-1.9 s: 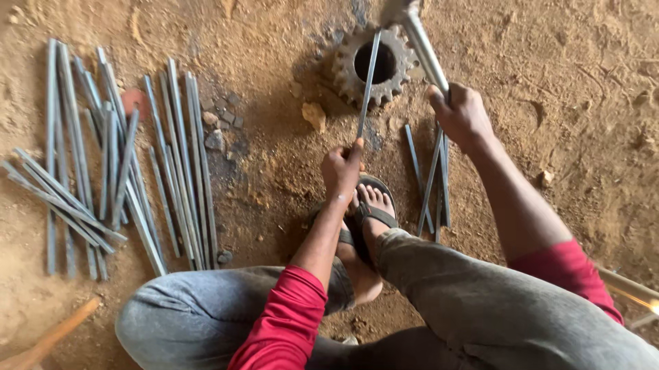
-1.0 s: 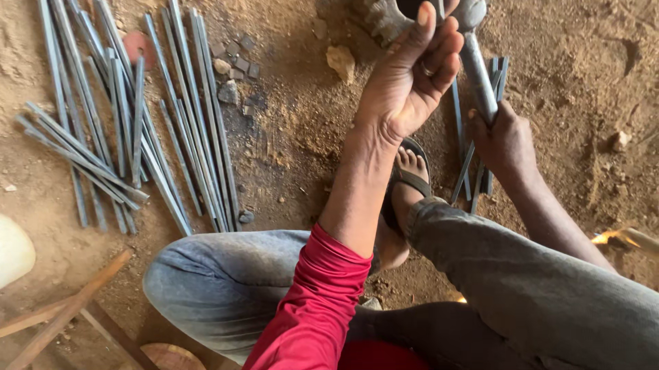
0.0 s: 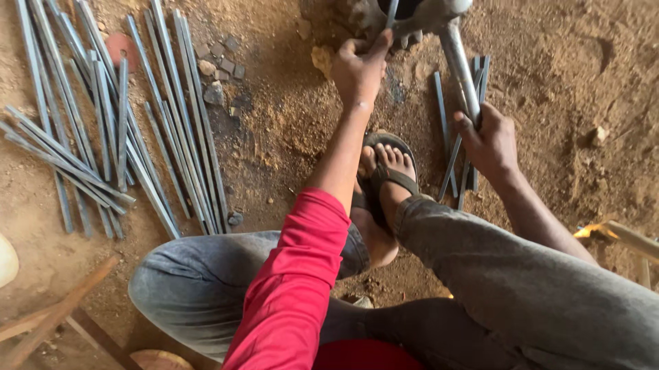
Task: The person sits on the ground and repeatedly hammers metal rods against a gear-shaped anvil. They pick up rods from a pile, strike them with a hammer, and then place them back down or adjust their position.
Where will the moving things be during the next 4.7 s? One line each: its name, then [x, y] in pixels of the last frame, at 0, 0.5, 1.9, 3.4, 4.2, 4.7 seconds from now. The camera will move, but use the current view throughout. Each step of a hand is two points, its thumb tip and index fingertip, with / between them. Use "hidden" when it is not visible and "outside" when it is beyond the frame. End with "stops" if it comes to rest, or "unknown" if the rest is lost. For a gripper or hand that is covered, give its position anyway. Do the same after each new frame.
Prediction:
metal-handled hammer: [459, 64] [457, 37] [467, 83] [458, 71] [450, 40] [453, 59]
left hand: [388, 30]/[379, 42] [395, 15]/[372, 29] [410, 39]/[430, 26] [385, 48]/[379, 52] [388, 17]/[371, 36] [347, 56]/[347, 57]
right hand: [459, 113]/[471, 125] [466, 72]/[471, 82] [460, 110]/[470, 119] [460, 115]/[467, 118] [465, 85]/[466, 97] [457, 112]/[467, 125]

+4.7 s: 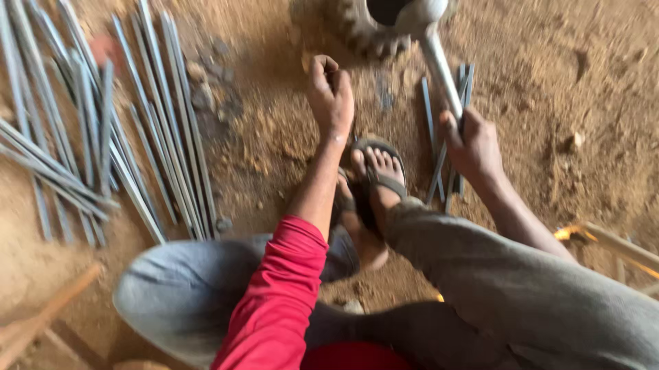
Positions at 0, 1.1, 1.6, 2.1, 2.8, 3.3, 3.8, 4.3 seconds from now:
metal-handled hammer: [440, 67] [436, 79] [443, 102] [442, 99] [495, 61] [473, 39] [447, 74] [444, 84]
square steel rod: hidden [402, 30] [418, 47] [398, 38] [381, 30] [371, 35] [377, 31] [408, 37]
left hand: [336, 62]/[336, 63] [390, 72]/[396, 77] [405, 50]/[420, 44] [392, 47]/[410, 46] [368, 53]/[370, 83] [354, 82]/[360, 110] [362, 70]/[381, 73] [391, 36]/[406, 35]
right hand: [443, 118]/[453, 131] [437, 124]/[445, 135] [436, 128]/[449, 140] [438, 129]/[447, 139] [475, 110]/[476, 115] [470, 76]/[474, 86] [450, 119]/[452, 132] [445, 121]/[454, 134]

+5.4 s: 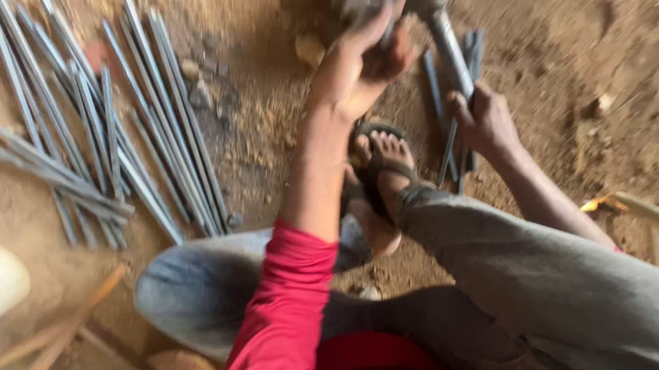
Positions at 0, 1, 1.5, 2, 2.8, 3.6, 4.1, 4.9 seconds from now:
metal-handled hammer: [449, 49] [447, 47] [449, 49] [451, 58] [494, 13] [462, 14] [438, 6] [434, 9]
square steel rod: [390, 23] outside outside [411, 12] [376, 14] [455, 146] [459, 142] [459, 142]
square steel rod: [111, 134] [111, 134] [111, 134] [111, 134] [111, 134] [111, 134] [111, 134] [119, 112]
left hand: [383, 20]/[394, 33] [358, 29]/[369, 36] [383, 16]/outside [393, 7]/outside [359, 81]/[350, 110] [449, 157]/[442, 160] [183, 161]/[170, 160] [122, 134]/[123, 135]
right hand: [453, 95]/[460, 105] [452, 95]/[461, 107] [451, 95]/[459, 105] [448, 96]/[459, 107] [484, 61]/[486, 71] [465, 73]/[473, 70] [448, 62]/[457, 78] [442, 60]/[453, 71]

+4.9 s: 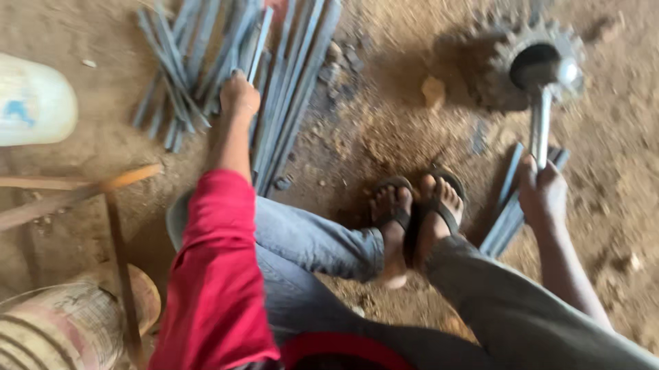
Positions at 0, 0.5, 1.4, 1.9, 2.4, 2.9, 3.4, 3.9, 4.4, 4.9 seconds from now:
metal-handled hammer: [542, 118] [537, 126] [611, 133] [641, 90] [581, 102] [551, 134] [550, 138] [552, 139] [553, 145] [550, 151]
square steel rod: [257, 51] [499, 80] [506, 90] [506, 90] [500, 94] [520, 99] [485, 106] [505, 85] [553, 92] [545, 98]
left hand: [251, 68]/[249, 69] [460, 126]/[459, 131] [463, 131]/[461, 136] [465, 128]/[466, 141] [459, 129]/[468, 146] [508, 88]/[522, 101] [477, 120]/[483, 131] [474, 123]/[480, 131] [550, 90]/[564, 88] [537, 87]/[549, 92]
right hand: [527, 158]/[528, 171] [519, 172]/[507, 181] [582, 181]/[575, 195] [608, 144]/[592, 151] [560, 149]/[551, 159] [533, 181]/[531, 193] stops

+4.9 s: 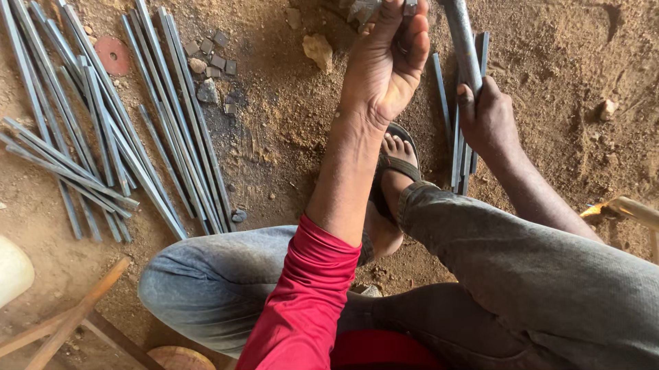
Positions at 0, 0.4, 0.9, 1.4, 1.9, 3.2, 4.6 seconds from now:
metal-handled hammer: [464, 45] [465, 36] [513, 8] outside [466, 8] [459, 50] outside
square steel rod: [411, 6] [401, 6] outside outside outside [408, 11] outside
left hand: [390, 4]/[407, 0] [395, 29]/[408, 24] [388, 11]/[383, 43] [395, 17]/[382, 47] [381, 42]/[371, 68] [390, 12]/outside [381, 73]/[374, 100]
right hand: [465, 85]/[469, 98] [469, 86]/[470, 93] [499, 76]/[506, 85] [493, 52]/[498, 68] [474, 61]/[481, 75] [461, 92]/[471, 103] [481, 48]/[484, 61]

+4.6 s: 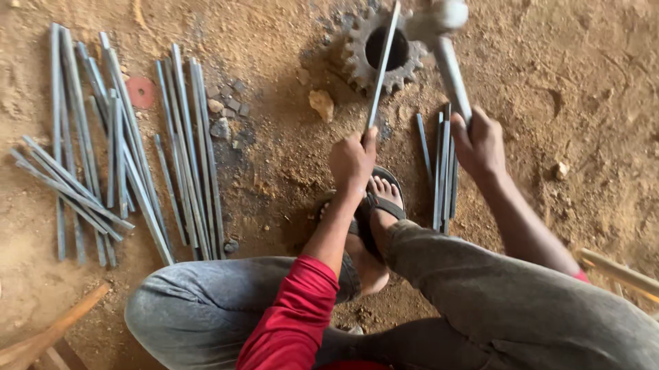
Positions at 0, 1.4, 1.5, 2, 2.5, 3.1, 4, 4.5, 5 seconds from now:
metal-handled hammer: [451, 74] [442, 117] [442, 117] [435, 110] [476, 100] [465, 92] [454, 59] [479, 28] [451, 52]
square steel rod: [383, 68] [401, 77] [400, 78] [382, 80] [386, 57] [385, 57] [380, 78] [373, 82] [363, 78]
left hand: [373, 127]/[366, 149] [388, 75]/[407, 70] [387, 77]/[404, 69] [374, 121]/[383, 127] [376, 73]/[370, 99] [370, 99]/[367, 117] [360, 138]/[353, 161] [356, 142]/[354, 162] [355, 135]/[363, 150]
right hand: [455, 114]/[458, 125] [443, 147]/[454, 158] [443, 147]/[453, 158] [435, 157]/[439, 161] [461, 153]/[465, 152] [466, 140]/[471, 146] [456, 110]/[450, 117] [477, 76]/[472, 88] [462, 94]/[457, 102]

